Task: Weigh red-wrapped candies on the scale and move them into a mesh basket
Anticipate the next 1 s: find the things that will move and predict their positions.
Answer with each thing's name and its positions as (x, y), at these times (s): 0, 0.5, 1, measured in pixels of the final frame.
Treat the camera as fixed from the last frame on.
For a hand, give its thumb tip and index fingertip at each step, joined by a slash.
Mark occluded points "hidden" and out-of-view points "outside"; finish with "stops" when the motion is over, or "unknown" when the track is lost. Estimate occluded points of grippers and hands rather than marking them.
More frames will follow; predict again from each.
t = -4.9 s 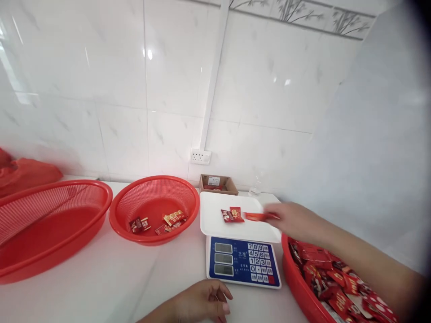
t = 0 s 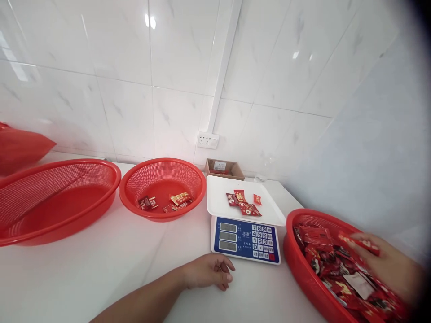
red-wrapped candy: hidden (268, 194) (253, 191)

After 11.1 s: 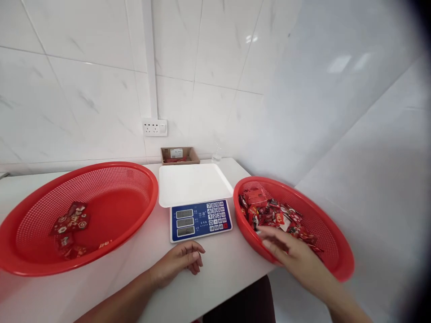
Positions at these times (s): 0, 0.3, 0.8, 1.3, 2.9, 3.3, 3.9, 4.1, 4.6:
white-wrapped candy: (285, 223) (285, 223) (272, 217) (288, 208) (210, 183) stops
handful of red-wrapped candies: hidden hidden hidden hidden hidden (289, 219) (298, 202) (283, 191) (208, 181)
left hand: (199, 253)/(203, 254) (199, 255)/(204, 253) (202, 261)/(205, 256) (202, 262)/(205, 256) (203, 265)/(205, 258) (203, 266)/(205, 259) (202, 267)/(205, 259) (202, 267)/(205, 259) (198, 272)/(206, 260)
right hand: (263, 242)/(255, 231) (265, 242)/(251, 227) (272, 219)/(270, 214) (291, 197)/(281, 205) (276, 240)/(283, 218) (285, 240)/(276, 221) (286, 200)/(291, 198) (271, 189)/(275, 187) (201, 177)/(205, 173)

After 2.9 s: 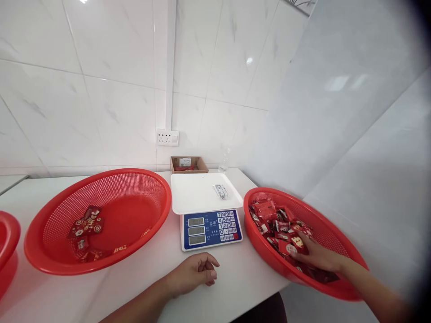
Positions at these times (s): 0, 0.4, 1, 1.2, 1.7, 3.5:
handful of red-wrapped candies: hidden (300, 232) (309, 214) (294, 202) (219, 189) hidden
right hand: (288, 253)/(294, 231) (297, 254)/(286, 234) (298, 211)/(301, 210) (282, 199)/(285, 198) (212, 185)/(216, 181) unknown

